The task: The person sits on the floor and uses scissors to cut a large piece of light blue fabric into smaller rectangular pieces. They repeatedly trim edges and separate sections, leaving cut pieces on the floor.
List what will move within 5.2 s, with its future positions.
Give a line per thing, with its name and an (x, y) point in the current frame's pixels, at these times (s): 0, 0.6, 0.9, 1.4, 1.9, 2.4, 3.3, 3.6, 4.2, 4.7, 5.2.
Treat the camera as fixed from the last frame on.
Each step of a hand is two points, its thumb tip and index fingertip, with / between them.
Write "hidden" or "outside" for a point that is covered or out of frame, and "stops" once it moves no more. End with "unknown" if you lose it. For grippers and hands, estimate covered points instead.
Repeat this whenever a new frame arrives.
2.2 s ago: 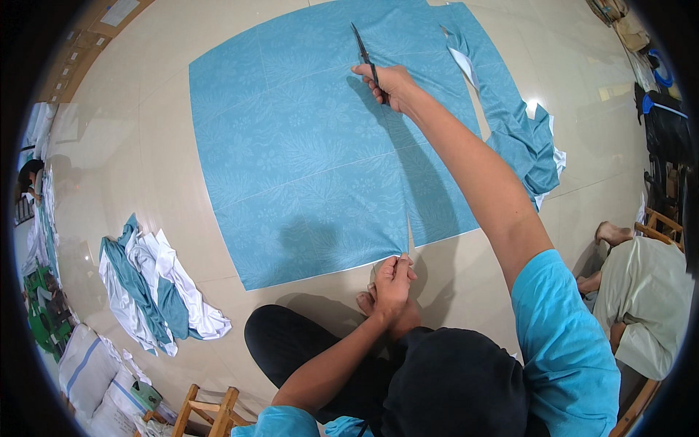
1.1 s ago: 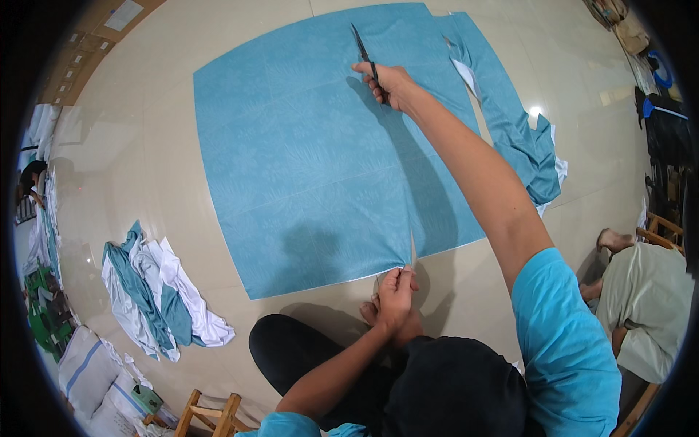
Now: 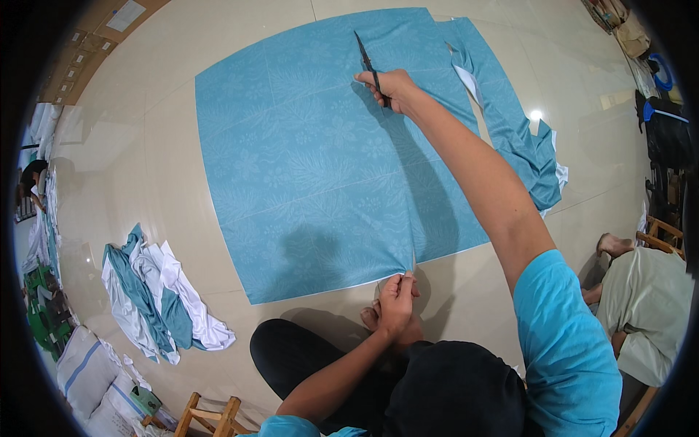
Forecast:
black scissors: (372, 71) (369, 61) (368, 58) (368, 59) (368, 58) (365, 49) (364, 47) (364, 44) (363, 44) (399, 46) (443, 51)
narrow light blue fabric strip: (437, 182) (437, 182) (437, 182) (437, 182) (437, 182) (437, 182) (437, 182) (437, 182) (437, 182) (437, 182) (447, 144)
right hand: (355, 78)/(368, 86) (350, 63)/(365, 75) (349, 62)/(364, 73) (351, 65)/(364, 73) (350, 62)/(364, 71) (347, 53)/(360, 63) (348, 53)/(360, 61) (344, 48)/(357, 57) (345, 50)/(357, 56) (392, 70)/(410, 74) (454, 79)/(456, 71)

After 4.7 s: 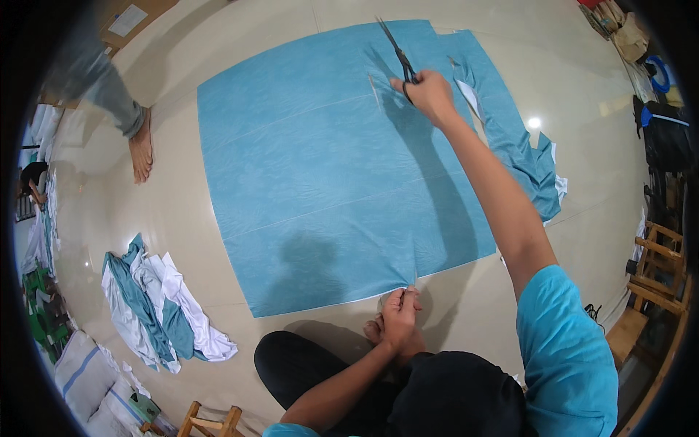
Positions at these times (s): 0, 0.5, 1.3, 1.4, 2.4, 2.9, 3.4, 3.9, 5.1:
black scissors: (402, 60) (444, 65) (341, 111) (340, 110) (504, 149) (477, 233) (442, 260) (453, 251) (449, 225)
large light blue fabric sheet: (306, 175) (305, 174) (315, 194) (315, 195) (370, 149) stops
narrow light blue fabric strip: (439, 164) (443, 154) (528, 163) stops
left hand: (410, 289)/(417, 296) (410, 283)/(417, 288) (372, 268)/(349, 244) (360, 262)/(333, 240) (346, 240)/(316, 215) (324, 262)/(296, 253) (322, 252)/(317, 256) (328, 258)/(330, 265) (339, 261)/(345, 263)
right hand: (394, 85)/(412, 88) (455, 93)/(458, 85) (351, 136)/(366, 115) (350, 135)/(366, 113) (502, 163)/(517, 153) (464, 252)/(473, 249) (372, 300)/(375, 296) (361, 312)/(358, 302) (427, 250)/(442, 233)

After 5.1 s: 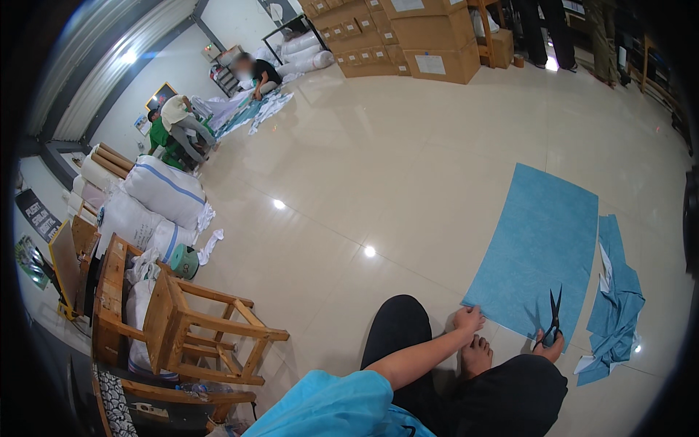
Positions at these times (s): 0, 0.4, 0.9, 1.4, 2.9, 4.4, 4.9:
black scissors: (555, 320) (529, 340) (497, 365) (502, 356) stops
left hand: (480, 305)/(479, 311) (496, 309)/(494, 319) (496, 318)/(490, 325) (506, 325)/(502, 331) stops
right hand: (533, 331)/(547, 325) (464, 350)/(468, 339) (484, 384)/(478, 391) (493, 363)/(483, 377) (493, 355)/(487, 370) stops

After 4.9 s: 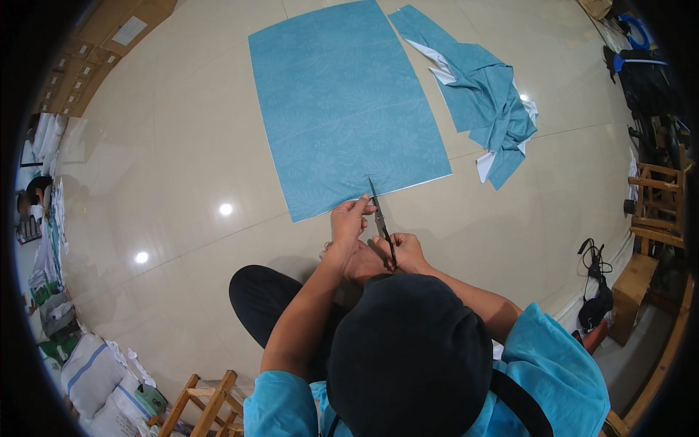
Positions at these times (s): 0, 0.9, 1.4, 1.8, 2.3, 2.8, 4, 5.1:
black scissors: (381, 221) (380, 214) (379, 207) (378, 206) (378, 205) (379, 206) (374, 191) (371, 180)
right hand: (375, 239)/(387, 252) (374, 231)/(387, 245) (373, 224)/(385, 237) (372, 223)/(384, 235) (371, 223)/(382, 235) (372, 225)/(383, 237) (367, 206)/(380, 220) (363, 195)/(377, 208)

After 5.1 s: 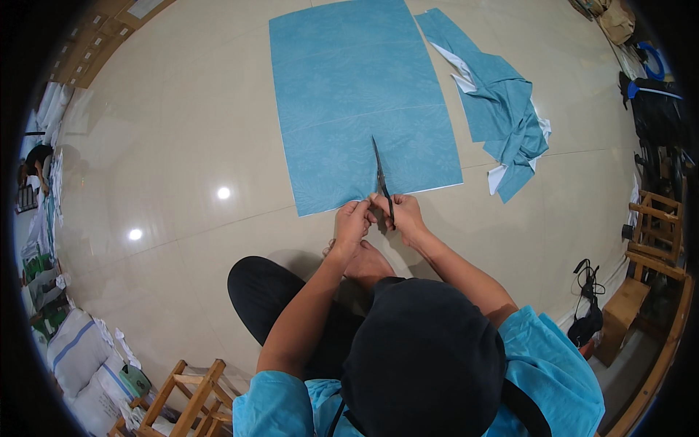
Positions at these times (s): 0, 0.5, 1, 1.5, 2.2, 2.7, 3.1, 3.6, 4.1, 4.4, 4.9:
black scissors: (382, 180) (382, 180) (381, 174) (379, 167) (379, 160) (376, 152) (376, 152) (375, 141) (373, 138) (373, 139) (371, 125)
right hand: (373, 194)/(385, 209) (374, 196)/(385, 210) (373, 189)/(385, 203) (370, 181)/(385, 195) (371, 173)/(383, 189) (368, 165)/(382, 180) (366, 168)/(383, 180) (366, 154)/(380, 169) (363, 154)/(379, 166) (363, 156)/(379, 166) (361, 137)/(372, 152)

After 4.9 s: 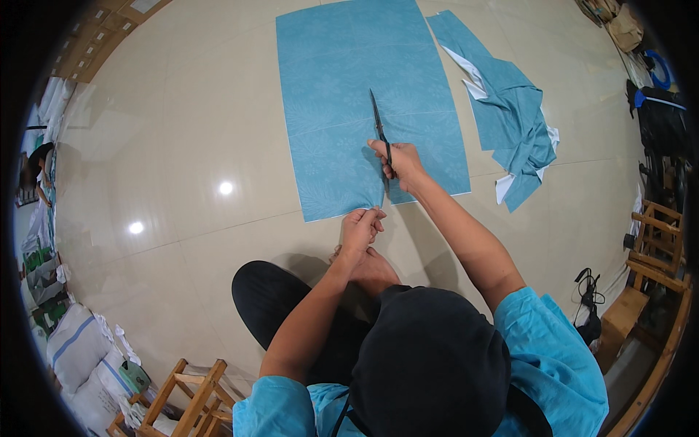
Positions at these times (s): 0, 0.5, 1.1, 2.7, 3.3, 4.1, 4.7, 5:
black scissors: (380, 130) (379, 130) (377, 119) (373, 110) (373, 100) (373, 97) (370, 86) (369, 85)
right hand: (370, 142)/(380, 157) (368, 145)/(382, 156) (367, 130)/(377, 144) (362, 119)/(372, 132) (363, 108)/(372, 124) (361, 108)/(372, 120) (358, 92)/(368, 106) (358, 96)/(368, 107)

